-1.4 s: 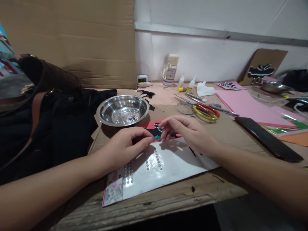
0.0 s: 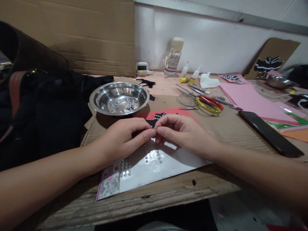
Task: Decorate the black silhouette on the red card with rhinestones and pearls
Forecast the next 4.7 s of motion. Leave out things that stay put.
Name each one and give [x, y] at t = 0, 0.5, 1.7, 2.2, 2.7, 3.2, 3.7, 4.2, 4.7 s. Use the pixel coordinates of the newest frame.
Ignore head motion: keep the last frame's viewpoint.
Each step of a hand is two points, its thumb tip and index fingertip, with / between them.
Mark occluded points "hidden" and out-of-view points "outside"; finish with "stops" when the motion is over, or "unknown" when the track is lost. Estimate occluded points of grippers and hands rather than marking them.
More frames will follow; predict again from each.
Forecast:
left hand: [155, 131]/[152, 142] [154, 134]/[154, 143] [153, 135]/[151, 142] [154, 137]/[149, 145] [155, 140]/[149, 146] stops
right hand: [154, 129]/[155, 132] [155, 131]/[156, 134] [155, 135]/[156, 136] [158, 140]/[156, 140] [158, 138]/[155, 140] [157, 137]/[155, 138] [159, 141]/[156, 143] [161, 137]/[155, 141] [157, 139]/[154, 140]

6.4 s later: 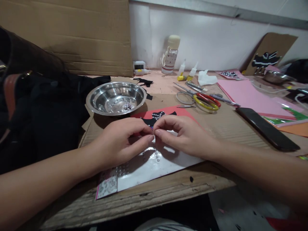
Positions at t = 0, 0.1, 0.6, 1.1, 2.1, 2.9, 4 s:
left hand: [152, 137]/[151, 141] [150, 135]/[151, 139] [147, 133]/[148, 140] [146, 132]/[150, 139] [147, 134]/[149, 140] [151, 135]/[150, 140] [146, 135]/[147, 135]
right hand: [155, 135]/[153, 136] [155, 132]/[153, 135] [161, 125]/[148, 127] [156, 123]/[145, 129] [159, 126]/[152, 127] [155, 134]/[156, 125] [152, 140]/[151, 141]

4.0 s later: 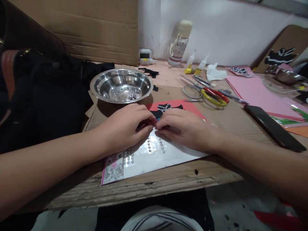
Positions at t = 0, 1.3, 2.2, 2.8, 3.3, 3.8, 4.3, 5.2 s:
right hand: [158, 131]/[157, 133] [163, 132]/[161, 139] [162, 130]/[157, 132] [162, 131]/[156, 132] [175, 92]/[165, 89] [178, 97]/[166, 93] [177, 101]/[173, 103] [178, 91]/[175, 94]

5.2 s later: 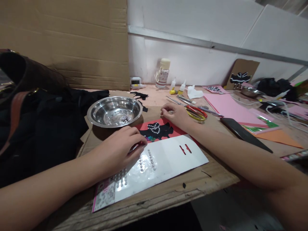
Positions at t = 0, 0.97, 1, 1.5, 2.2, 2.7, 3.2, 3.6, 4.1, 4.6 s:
left hand: [144, 146]/[147, 146] [144, 146]/[147, 146] [144, 146]/[147, 146] [144, 146]/[147, 146] [144, 146]/[147, 146] [144, 146]/[147, 146] [145, 146]/[148, 145] [144, 147]/[147, 146] [143, 144]/[145, 146] [144, 158]/[144, 141]
right hand: [164, 111]/[162, 113] [162, 110]/[159, 112] [161, 110]/[159, 112] [165, 114]/[160, 117] [166, 111]/[164, 113] [164, 108]/[162, 111] [162, 109]/[161, 110] [165, 112]/[160, 114] [179, 105]/[175, 106] [176, 115]/[172, 114]

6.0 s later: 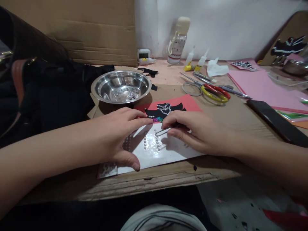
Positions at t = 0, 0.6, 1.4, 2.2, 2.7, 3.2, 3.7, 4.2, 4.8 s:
clear sheet of pearl stickers: [146, 142] [143, 134] [144, 120] [154, 110] [157, 106] [160, 115] [157, 116] [157, 113] [154, 119]
white backing card with pink edge: [158, 148] [158, 148] [158, 148] [158, 148] [158, 148] [158, 148] [154, 154] [153, 146] [160, 145]
metal tweezers: [166, 131] [175, 128] [192, 122] [195, 119] [185, 124] [181, 133] [185, 157] [189, 181] [213, 199]
left hand: [141, 165]/[155, 125] [143, 117]/[149, 108] [142, 107]/[146, 106] [155, 120]/[155, 114] [154, 119]/[153, 119] [155, 124]/[153, 127] [149, 119]/[148, 123] [144, 120]/[145, 125] [147, 138]/[148, 141]
right hand: [165, 129]/[159, 132] [192, 81]/[187, 84] [157, 132]/[166, 131] [159, 121]/[159, 123] [159, 127]/[150, 126] [159, 131]/[151, 134] [157, 142]/[160, 135] [167, 190]/[153, 161] [176, 206]/[182, 179]

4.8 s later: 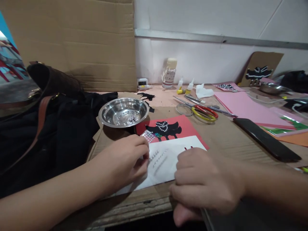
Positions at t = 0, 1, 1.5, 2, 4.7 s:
clear sheet of pearl stickers: [151, 141] [152, 158] [151, 156] [144, 159] [139, 165]
metal tweezers: [206, 218] [174, 195] [174, 194] [174, 193] [163, 170]
scissors with red and yellow handles: [200, 111] [200, 111] [200, 111] [200, 111] [190, 141]
left hand: [145, 158]/[147, 162] [148, 163]/[143, 168] [147, 157]/[147, 159] [143, 147]/[142, 149] [142, 144]/[142, 148]
right hand: [173, 229]/[179, 200] [164, 174]/[160, 169] [164, 170]/[163, 174] [165, 171]/[165, 176] [192, 149]/[181, 139]

